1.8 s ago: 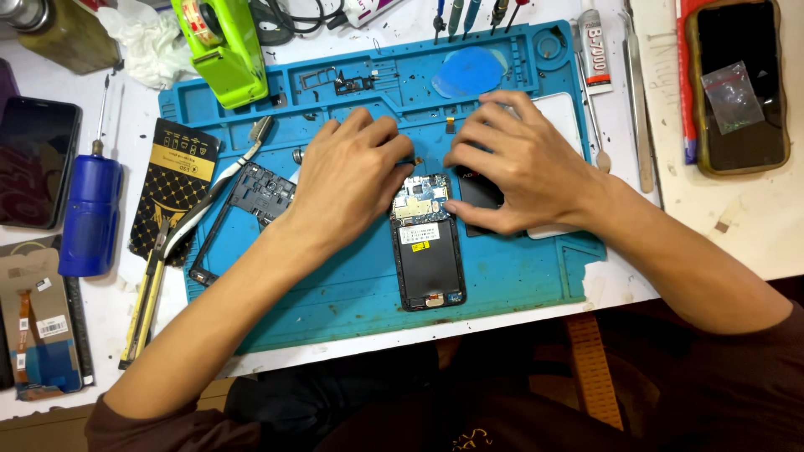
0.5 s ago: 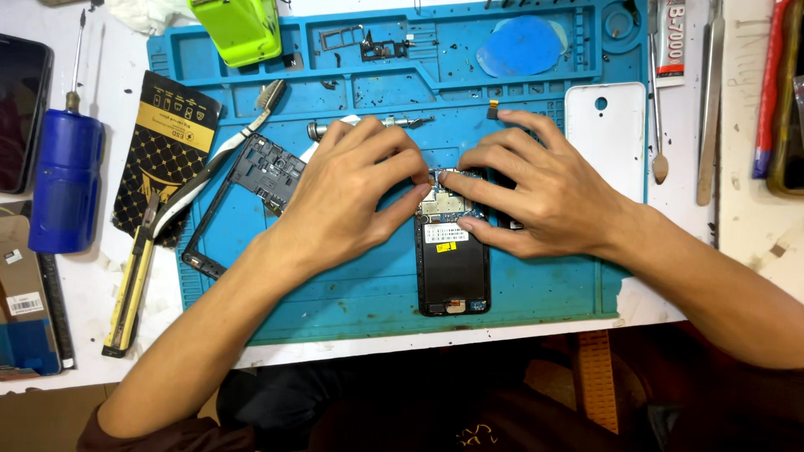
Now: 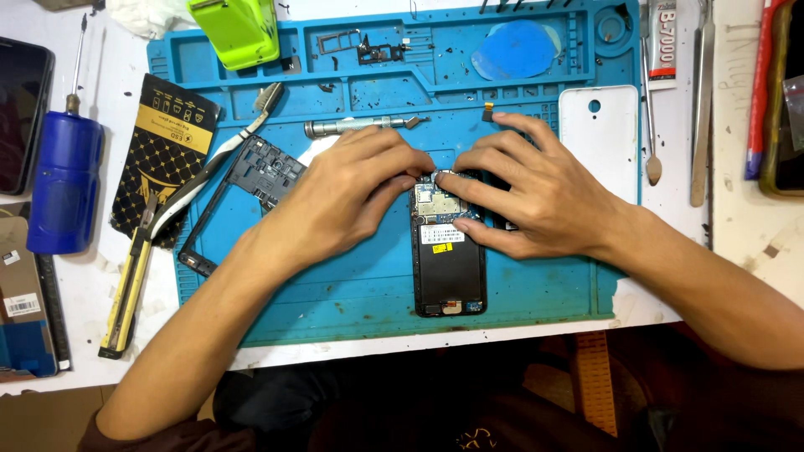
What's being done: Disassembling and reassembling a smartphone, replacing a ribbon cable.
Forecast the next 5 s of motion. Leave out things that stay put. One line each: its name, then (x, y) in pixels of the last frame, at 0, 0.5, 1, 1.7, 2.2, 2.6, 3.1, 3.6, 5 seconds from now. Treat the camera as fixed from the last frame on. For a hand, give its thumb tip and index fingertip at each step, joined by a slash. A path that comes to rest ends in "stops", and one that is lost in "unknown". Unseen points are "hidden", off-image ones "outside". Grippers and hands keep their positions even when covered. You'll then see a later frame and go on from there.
small camera module with orange ribbon cable: (487, 112) (487, 112) (487, 112) (487, 112) (487, 112) (487, 112) (487, 112) (487, 112) (450, 175)
left hand: (416, 177)/(428, 167) (427, 186)/(435, 187) (426, 186)/(424, 170) (422, 177)/(421, 175) (422, 180)/(419, 176) (431, 183)/(426, 175) (431, 181)/(426, 176) (428, 180)/(430, 175) (443, 180)/(440, 182)
right hand: (452, 218)/(442, 180) (450, 221)/(445, 181) (451, 222)/(440, 180) (450, 221)/(434, 179) (448, 222)/(437, 174) (450, 225)/(439, 177) (449, 226)/(440, 178) (511, 117)/(513, 91) (461, 165)/(448, 165)

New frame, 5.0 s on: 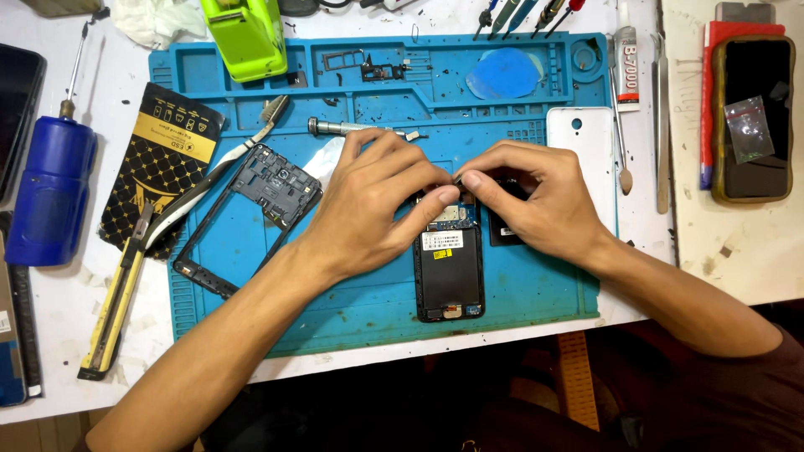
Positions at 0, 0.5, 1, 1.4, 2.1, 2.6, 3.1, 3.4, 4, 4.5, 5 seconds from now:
small camera module with orange ribbon cable: (457, 183) (448, 187) (441, 189) (440, 191) (435, 191) (435, 191) (433, 191) (434, 192) (434, 191) (439, 193) (440, 193)
left hand: (453, 187)/(448, 190) (439, 186)/(436, 193) (420, 155)/(411, 162) (424, 159)/(411, 167) (413, 155)/(402, 160) (425, 179)/(410, 184) (424, 179)/(414, 181) (423, 181)/(414, 180) (423, 181)/(415, 179) (416, 196)/(430, 200) (413, 191)/(426, 193)
right hand: (466, 175)/(454, 175) (457, 187)/(444, 178) (448, 192)/(443, 186) (447, 191)/(445, 192) (449, 195)/(454, 198) (448, 197)/(454, 199) (446, 199)/(446, 192) (445, 198)/(445, 191) (440, 199)/(445, 190) stops

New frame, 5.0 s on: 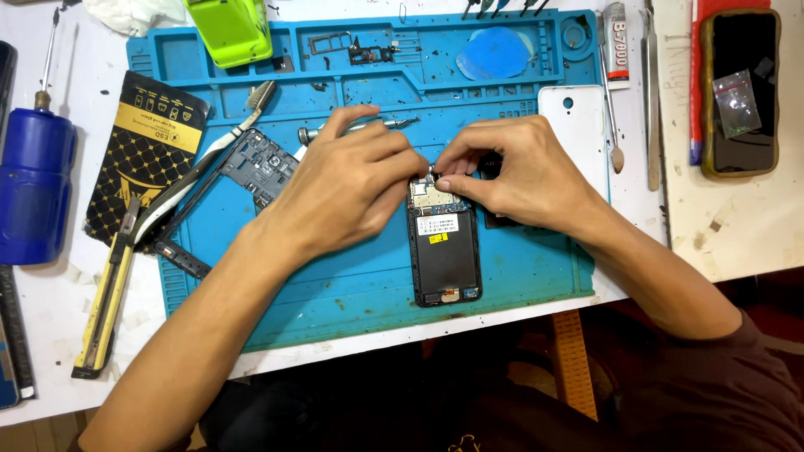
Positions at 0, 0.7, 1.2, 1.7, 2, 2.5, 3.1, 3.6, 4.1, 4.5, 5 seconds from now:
black plastic phone midframe: (234, 203) (234, 203) (234, 203) (234, 203) (234, 203) (234, 203) (234, 205) (235, 206) (224, 192) (361, 212) (374, 227)
left hand: (408, 174)/(421, 176) (406, 170)/(421, 173) (407, 170)/(424, 173) (439, 196)/(422, 168) (439, 204)/(426, 170) (436, 204)/(424, 167) (374, 165)/(348, 164) (271, 147)/(214, 164) (271, 185)/(219, 168) (431, 244)/(398, 182) (413, 153)/(426, 151)
right hand: (434, 184)/(438, 170) (460, 170)/(450, 175) (469, 185)/(450, 180) (473, 203)/(473, 168) (471, 202)/(469, 159) (472, 210)/(473, 163) (475, 212)/(469, 165) (477, 210)/(471, 167) (478, 211)/(472, 168) (476, 213)/(470, 169) (478, 218)/(472, 171)

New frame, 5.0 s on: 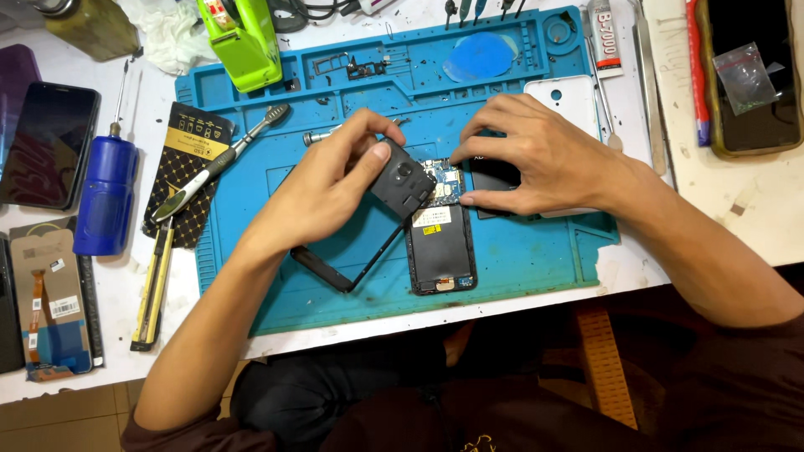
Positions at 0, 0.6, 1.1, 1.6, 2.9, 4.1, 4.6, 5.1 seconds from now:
black plastic phone midframe: (362, 216) (366, 217) (368, 220) (370, 220) (344, 291) stops
left hand: (386, 146)/(402, 145) (389, 150)/(399, 150) (388, 153)/(399, 152) (390, 153)/(400, 152) (442, 217)/(458, 194) (437, 217)/(458, 200) stops

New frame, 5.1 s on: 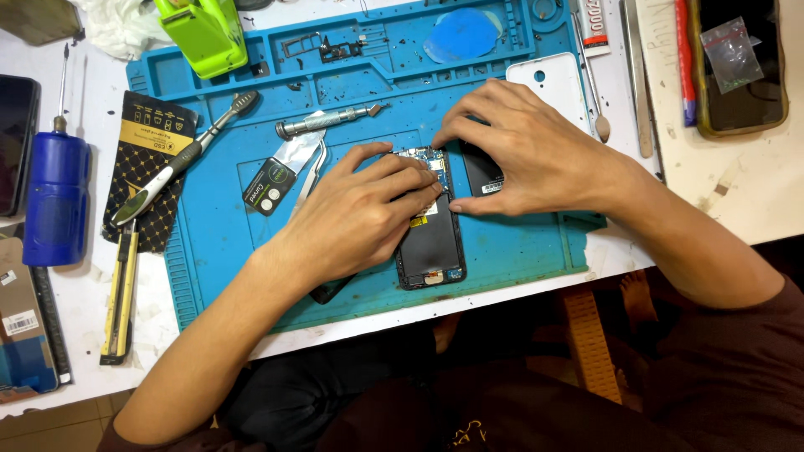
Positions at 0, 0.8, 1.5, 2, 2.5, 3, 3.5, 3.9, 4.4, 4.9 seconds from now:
left hand: (422, 210)/(440, 189) (420, 207)/(438, 189) (426, 206)/(439, 188) (423, 207)/(436, 190) (427, 208)/(441, 190) (439, 202)/(451, 180) (437, 202)/(454, 180) (421, 224)/(446, 192) (438, 212)/(447, 174) (446, 219)/(459, 174)
right hand: (453, 212)/(440, 144) (455, 229)/(439, 147) (451, 199)/(439, 146) (447, 207)/(438, 144) (449, 189)/(437, 147) (456, 187)/(442, 143) (455, 188)/(445, 142) (455, 186)/(445, 140) (448, 188)/(444, 140) (447, 188)/(441, 143)

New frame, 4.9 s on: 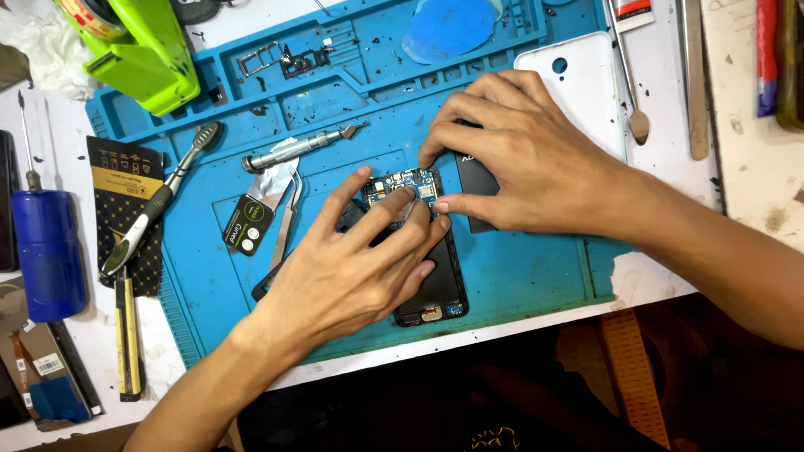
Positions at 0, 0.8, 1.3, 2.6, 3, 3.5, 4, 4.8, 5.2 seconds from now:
black plastic phone midframe: (319, 261) (319, 261) (319, 261) (319, 261) (319, 261) (319, 261) (319, 274) (318, 296) (302, 299)
left hand: (434, 259)/(446, 208) (435, 285)/(447, 240) (441, 305)/(449, 258) (457, 336)/(452, 291) (452, 345)/(453, 295) (452, 351)/(456, 308) (408, 274)/(399, 260) (383, 270)/(361, 239) (353, 265)/(328, 227)
right hand: (437, 215)/(426, 164) (435, 213)/(427, 162) (435, 213)/(426, 165) (436, 215)/(428, 164) (436, 215)/(429, 166) (436, 217)/(428, 167) (439, 217)/(427, 166) (437, 209)/(429, 180) (436, 210)/(427, 179)

